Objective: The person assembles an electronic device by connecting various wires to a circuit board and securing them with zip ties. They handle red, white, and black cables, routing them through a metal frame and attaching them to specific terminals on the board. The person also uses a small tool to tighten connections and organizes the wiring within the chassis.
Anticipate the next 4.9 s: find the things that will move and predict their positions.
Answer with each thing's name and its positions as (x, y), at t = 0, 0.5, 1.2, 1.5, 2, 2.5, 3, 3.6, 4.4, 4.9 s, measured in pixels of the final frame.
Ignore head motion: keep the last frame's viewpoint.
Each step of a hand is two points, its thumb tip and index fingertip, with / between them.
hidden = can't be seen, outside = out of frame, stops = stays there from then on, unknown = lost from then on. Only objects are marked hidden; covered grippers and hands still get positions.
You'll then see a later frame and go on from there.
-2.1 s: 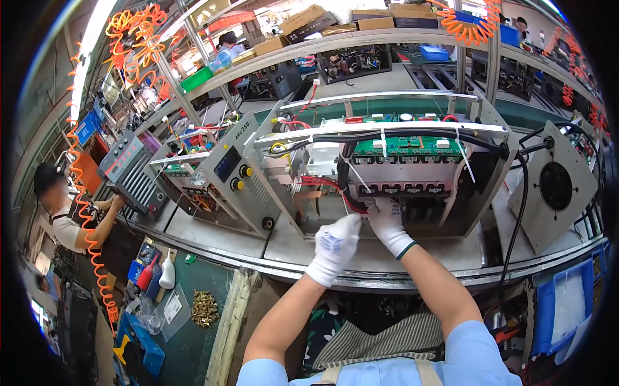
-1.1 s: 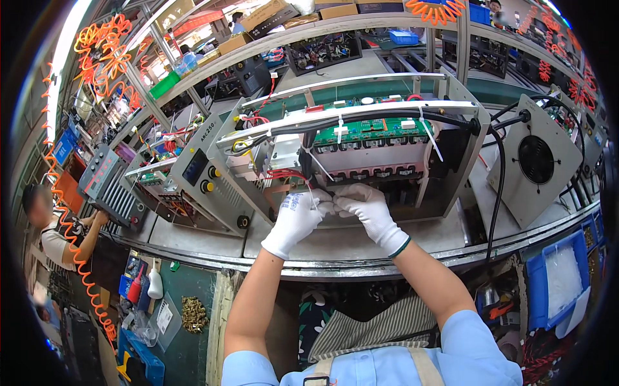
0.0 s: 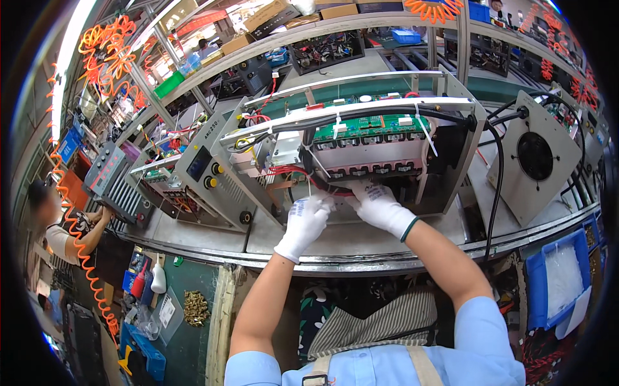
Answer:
thick black power cable: (497, 193) (497, 193) (497, 193) (497, 214) (451, 266) (356, 262) (383, 302) (371, 184) (401, 276) (388, 285)
left hand: (323, 211)/(326, 204) (325, 213)/(331, 209) (308, 276)/(317, 274) (290, 257)/(295, 247) (436, 324)/(439, 318) (292, 339)/(288, 340) (377, 304)/(367, 293) (285, 283)/(280, 285) (341, 309)/(333, 302) (373, 290)/(382, 261)
right hand: (347, 198)/(348, 186) (350, 249)/(354, 218) (493, 150)/(499, 128) (491, 177)/(482, 182) (430, 340)/(433, 326) (498, 160)/(486, 142) (374, 260)/(382, 250) (569, 100)/(558, 78) (430, 289)/(435, 277) (392, 307)/(392, 293)

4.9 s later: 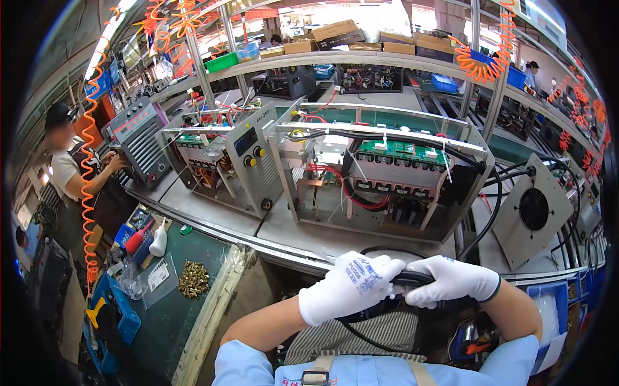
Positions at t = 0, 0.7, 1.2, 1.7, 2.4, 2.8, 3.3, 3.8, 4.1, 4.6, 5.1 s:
thick black power cable: (406, 279) (385, 272) (384, 274) (388, 262) (385, 253) (401, 261) (395, 260) (392, 267) (381, 275) (434, 177) (323, 133)
white zip tie: hidden hidden hidden hidden hidden (407, 272) (408, 255) (414, 247) (405, 262) hidden hidden
left hand: (386, 288)/(400, 262) (389, 301)/(399, 302) (397, 296)/(403, 304) (380, 284)/(386, 273) (400, 276)/(402, 280) (396, 266)/(402, 257) (403, 267)/(398, 279) (406, 261)/(394, 266) (402, 268)/(404, 257) (326, 247)/(320, 223) (244, 199)/(232, 197)
right hand: (404, 300)/(403, 292) (384, 294)/(388, 288) (390, 291)/(389, 287) (394, 277)/(396, 269) (412, 265)/(410, 243) (413, 279)/(412, 246) (413, 274)/(411, 243) (408, 278)/(405, 253) (406, 286)/(400, 265) (480, 148)/(474, 124) (472, 128)/(483, 104)

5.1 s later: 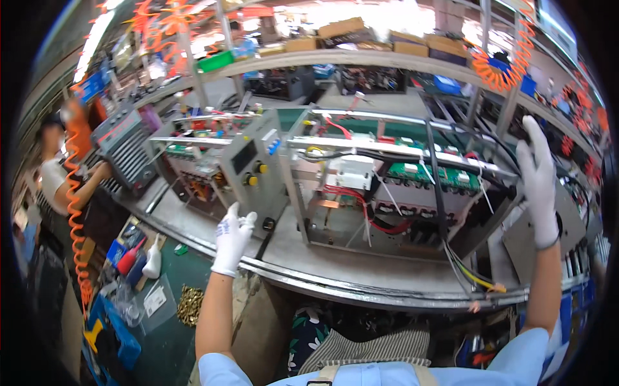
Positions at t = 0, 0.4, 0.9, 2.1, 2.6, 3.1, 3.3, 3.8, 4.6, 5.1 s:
open metal welder chassis with green circuit board: (401, 188) (401, 188) (419, 184) (420, 188) (451, 203) (459, 196) (460, 195) (416, 199) (384, 187) (396, 188)
white zip tie: (368, 234) hidden hidden (436, 257) hidden hidden hidden hidden hidden hidden
left hand: (257, 214)/(243, 210) (283, 216)/(272, 203) (326, 238)/(319, 231) (288, 196)/(303, 197) (379, 254)/(380, 258) (380, 153)/(371, 148) (391, 119)/(385, 109) (310, 142)/(311, 134) (301, 220)/(298, 215) (285, 196)/(277, 193)
right hand: (517, 153)/(528, 125) (487, 238)/(525, 227) (471, 207)/(500, 210) (359, 277)/(370, 261) (504, 247)/(508, 212) (514, 263)/(510, 246) (512, 266)/(509, 251) (516, 248)/(510, 236) (474, 228)/(484, 215) unknown

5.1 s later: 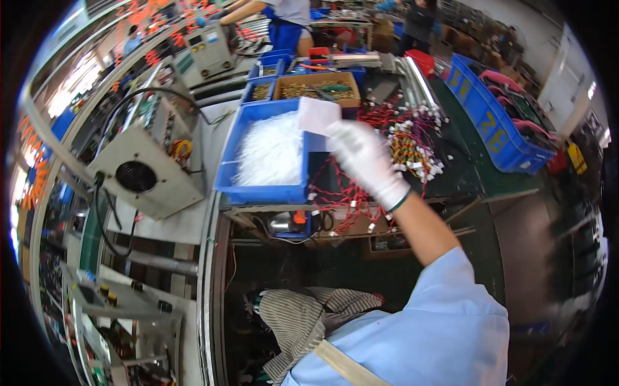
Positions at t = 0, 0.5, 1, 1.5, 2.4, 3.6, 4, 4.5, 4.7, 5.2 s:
twisted multicolour wire with white connectors: hidden (429, 123) (359, 96) (210, 367) (183, 357) (126, 327) (126, 321) (133, 351) hidden hidden
left hand: outside outside outside/(187, 385) (236, 371)/(232, 371) (185, 360)/(172, 355) (187, 352)/(187, 341) (190, 351)/(190, 342) unknown
right hand: (336, 145)/(337, 137) (433, 117)/(435, 120) (395, 89)/(379, 90) (177, 336)/(175, 348) (192, 349)/(188, 348) (137, 326)/(131, 326) (144, 324)/(134, 321) (50, 225)/(44, 219) (42, 189)/(42, 184) (32, 165)/(32, 165)

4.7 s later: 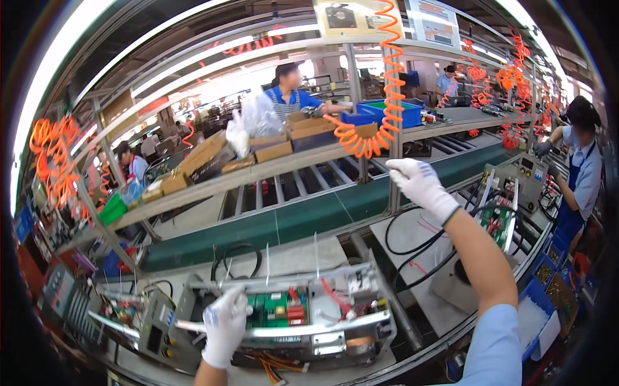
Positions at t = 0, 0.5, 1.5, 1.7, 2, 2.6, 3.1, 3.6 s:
small blue bin of brass screws: (362, 118) (352, 111) (350, 94) (355, 96) (373, 92) (389, 140) (365, 108) (351, 118)
cardboard box of white sleeves: hidden (363, 87) (363, 87) (363, 87) (363, 87) (358, 105) (332, 104) (303, 118)
left hand: (241, 300)/(240, 291) (242, 304)/(240, 301) (238, 296)/(236, 293) (266, 215)/(265, 211) (316, 152)/(316, 143) (344, 146)/(341, 146) (313, 170)/(310, 166) (307, 173)/(302, 174)
right hand: (390, 174)/(387, 166) (355, 113)/(352, 111) (357, 104)/(359, 98) (365, 103)/(367, 97) (397, 109)/(395, 98) (423, 164)/(413, 147) (393, 125)/(391, 114) (357, 121)/(360, 116)

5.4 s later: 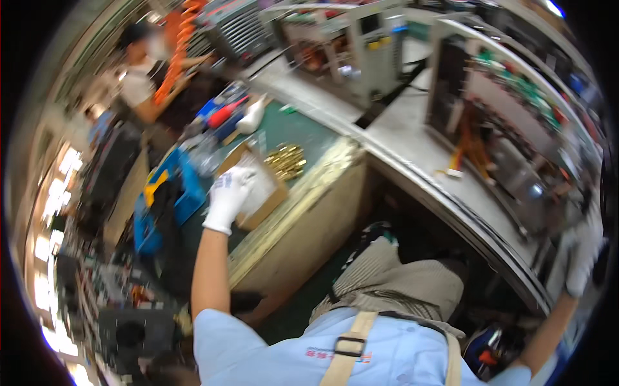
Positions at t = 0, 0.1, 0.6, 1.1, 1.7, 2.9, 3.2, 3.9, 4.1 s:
twisted multicolour wire with white connectors: hidden hidden (546, 207) (546, 207) (539, 198) (578, 196) (553, 204) (555, 178) (565, 161)
cardboard box of white sleeves: (251, 185) (249, 189) (239, 179) stops
thin white sleeve: hidden hidden hidden (509, 236) (521, 258) hidden hidden hidden hidden
left hand: (250, 182)/(249, 176) (262, 186)/(258, 186) (240, 169)/(240, 168) (456, 196)/(452, 183) (521, 233)/(524, 219) (547, 185)/(542, 166) (523, 202)/(519, 194) (523, 174)/(527, 164) (543, 157)/(545, 149)

